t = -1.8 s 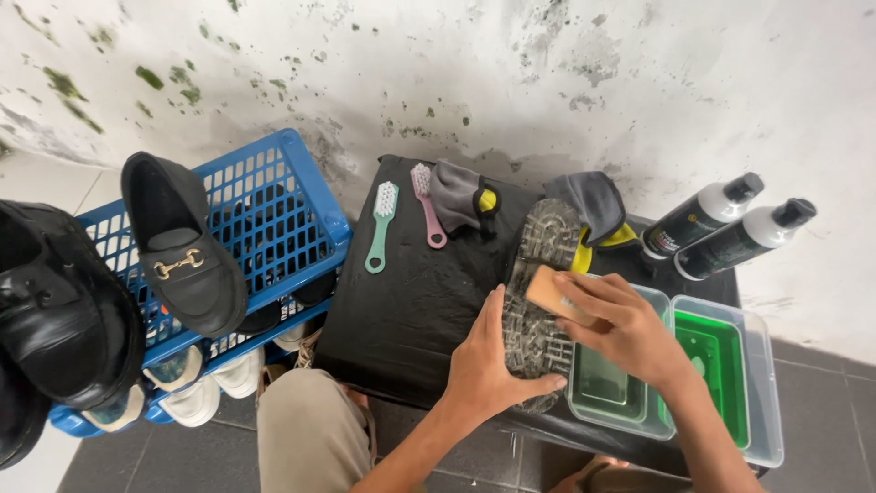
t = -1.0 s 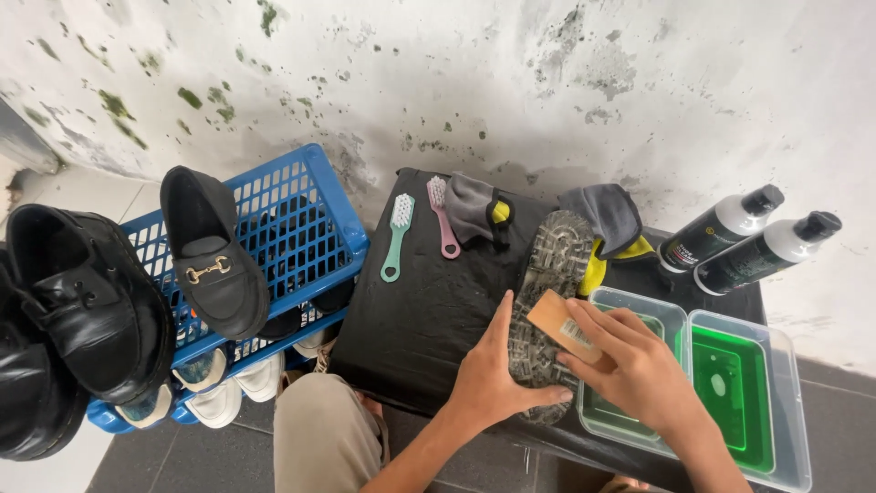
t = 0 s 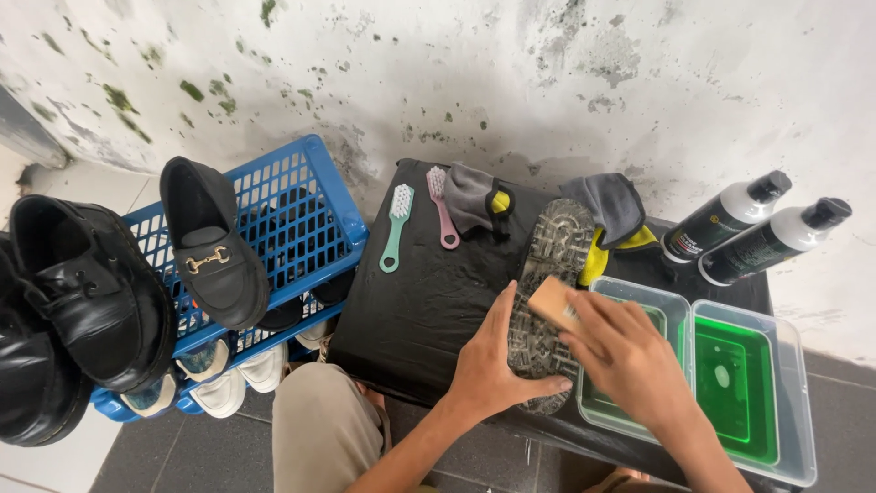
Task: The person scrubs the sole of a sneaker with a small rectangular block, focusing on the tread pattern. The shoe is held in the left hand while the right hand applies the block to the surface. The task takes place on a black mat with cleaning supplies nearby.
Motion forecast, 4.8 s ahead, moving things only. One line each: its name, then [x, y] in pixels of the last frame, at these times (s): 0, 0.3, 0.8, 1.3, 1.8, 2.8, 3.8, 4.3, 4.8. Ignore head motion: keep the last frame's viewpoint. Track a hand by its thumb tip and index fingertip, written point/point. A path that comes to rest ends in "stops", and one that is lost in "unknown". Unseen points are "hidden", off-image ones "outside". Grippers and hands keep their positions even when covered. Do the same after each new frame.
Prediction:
wooden block brush: [564, 311] [562, 310] [583, 307] [574, 336] [562, 356] [564, 368] [557, 352] [561, 334] [575, 366]
left hand: [566, 382]/[513, 285] [567, 383]/[516, 283] [565, 382]/[514, 283] [561, 393]/[518, 282] [553, 407]/[517, 285] [549, 416]/[518, 287] [547, 416]/[517, 286] [547, 419]/[514, 287] [541, 427]/[513, 288]
right hand: [563, 344]/[570, 294] [560, 344]/[571, 297] [580, 336]/[587, 290] [578, 372]/[571, 326] [578, 395]/[553, 344] [576, 399]/[554, 363] [566, 375]/[550, 344] [561, 363]/[560, 326] [584, 405]/[566, 350]

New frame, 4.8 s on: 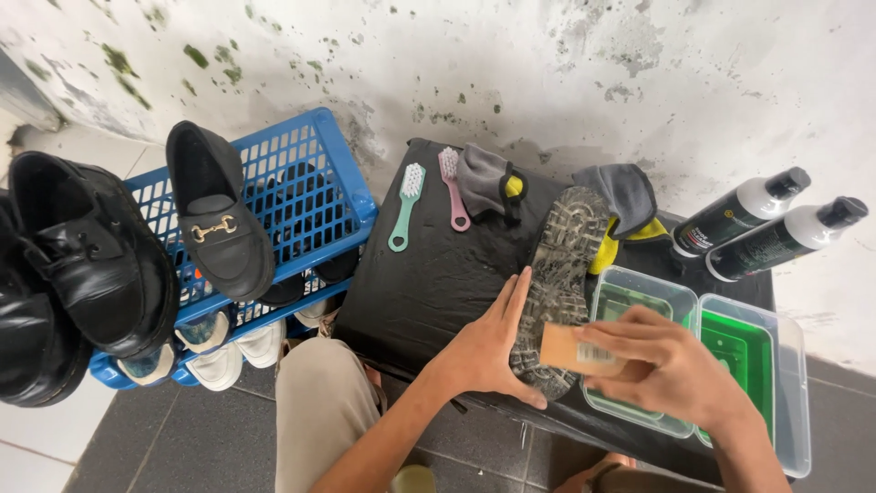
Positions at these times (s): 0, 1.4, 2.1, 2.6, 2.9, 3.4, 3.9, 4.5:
wooden block brush: [584, 351] [546, 385] [607, 296] [585, 294] [605, 217] [575, 208] [580, 191] [596, 207]
black shoe with soapy treaded sole: [560, 292] [558, 288] [559, 286] [555, 279] [549, 277] [544, 279] [547, 276] [554, 283]
left hand: [550, 408]/[527, 271] [502, 350]/[533, 270] [515, 354]/[536, 269] [569, 379]/[528, 268] [568, 375]/[523, 267] [566, 368]/[523, 265] [567, 371]/[525, 263] [574, 370]/[528, 264]
right hand: [591, 389]/[577, 334] [557, 412]/[536, 367] [604, 329]/[613, 276] [589, 325]/[590, 279] [599, 234]/[609, 198] [568, 229]/[576, 190] [582, 213]/[584, 175] [585, 229]/[603, 190]

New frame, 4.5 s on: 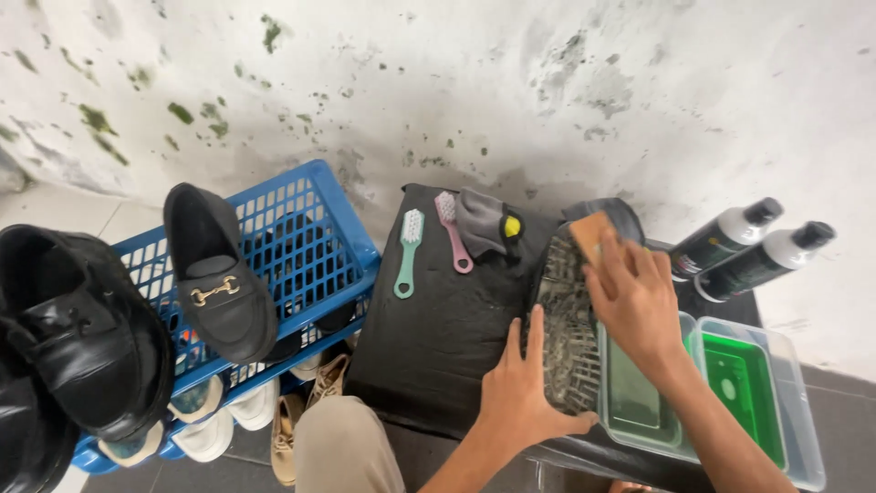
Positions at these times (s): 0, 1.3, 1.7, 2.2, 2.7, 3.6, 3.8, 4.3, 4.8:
wooden block brush: [600, 246] [595, 271] [577, 324] [586, 315] [583, 321] [564, 358] [577, 334] [607, 328] [610, 331]
left hand: [602, 410]/[540, 305] [604, 425]/[519, 311] [598, 421]/[517, 313] [600, 420]/[518, 315] [598, 415]/[522, 315] [591, 411]/[538, 320] [596, 408]/[525, 316] [598, 410]/[546, 310] [601, 412]/[546, 310]
right hand: [591, 267]/[605, 231] [591, 299]/[598, 252] [581, 356]/[577, 311] [588, 339]/[591, 306] [582, 349]/[589, 308] [562, 381]/[561, 342] [579, 363]/[583, 318] [613, 362]/[609, 316] [612, 364]/[609, 318]

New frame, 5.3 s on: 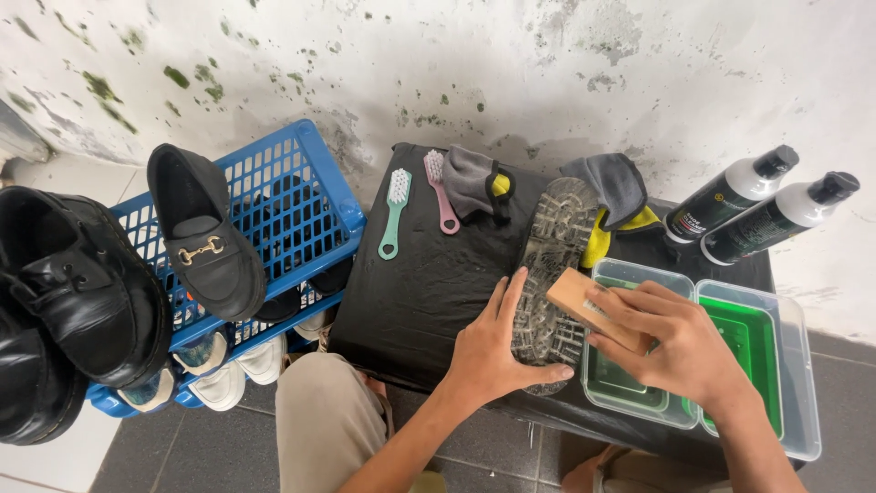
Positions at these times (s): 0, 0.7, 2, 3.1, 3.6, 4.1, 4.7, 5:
wooden block brush: [590, 304] [596, 283] [564, 288] [583, 211] [560, 274] [561, 285] [561, 283] [544, 324]
left hand: [569, 371]/[523, 268] [570, 370]/[505, 268] [562, 360]/[511, 263] [575, 373]/[517, 261] [571, 372]/[508, 265] [571, 373]/[508, 273] [544, 389]/[505, 264] [532, 389]/[515, 256]
right hand: [593, 342]/[589, 295] [594, 308]/[599, 278] [568, 316]/[564, 272] [581, 231]/[591, 189] [569, 300]/[557, 268] [566, 309]/[555, 274] [559, 312]/[555, 266] [557, 353]/[528, 308]

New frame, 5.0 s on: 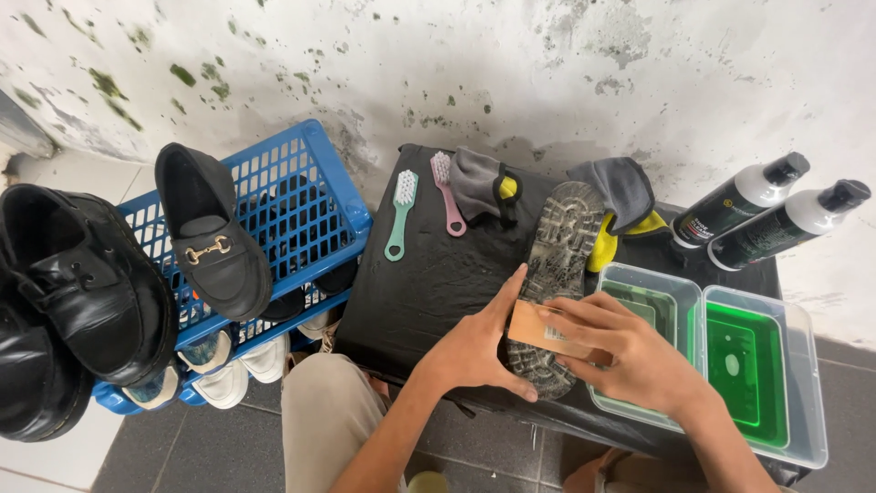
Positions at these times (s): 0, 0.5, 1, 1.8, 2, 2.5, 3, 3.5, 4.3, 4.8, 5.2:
wooden block brush: [553, 331] [563, 378] [553, 411] [592, 295] [609, 244] [596, 216] [575, 272] [591, 291] [601, 280] [564, 284] [572, 270]
left hand: [542, 398]/[524, 263] [533, 393]/[526, 267] [501, 333]/[530, 271] [546, 327]/[524, 269] [580, 361]/[520, 271] [589, 372]/[528, 272] [591, 371]/[525, 273] [588, 371]/[524, 273] [587, 371]/[524, 272] [588, 372]/[512, 277] [585, 372]/[513, 280]
right hand: [566, 360]/[537, 316] [583, 395]/[545, 355] [582, 419]/[531, 392] [602, 330]/[597, 275] [609, 274]/[617, 229] [593, 238]/[597, 208] [579, 305]/[569, 265] [594, 323]/[585, 281] [603, 309]/[603, 255] [568, 311]/[563, 277] [572, 298]/[564, 270]

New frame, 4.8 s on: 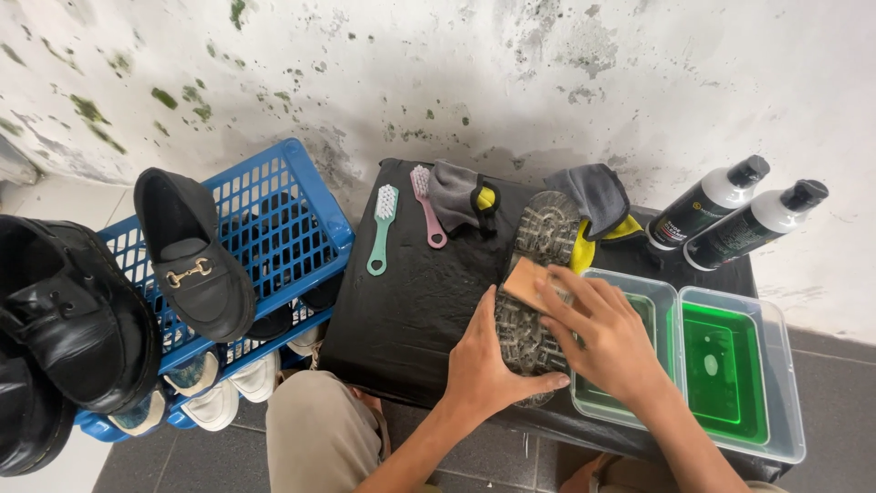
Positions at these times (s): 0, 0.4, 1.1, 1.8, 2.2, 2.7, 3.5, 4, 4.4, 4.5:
wooden block brush: [539, 292] [547, 278] [535, 287] [552, 311] [557, 298] [555, 290] [565, 275] [576, 286] stops
right hand: [545, 318]/[537, 285] [549, 305]/[538, 278] [538, 316]/[523, 291] [554, 345]/[545, 293] [557, 326]/[551, 282] [557, 317]/[548, 279] [579, 287]/[556, 269] [579, 315]/[566, 276] [576, 317]/[563, 283] [571, 322]/[564, 277]

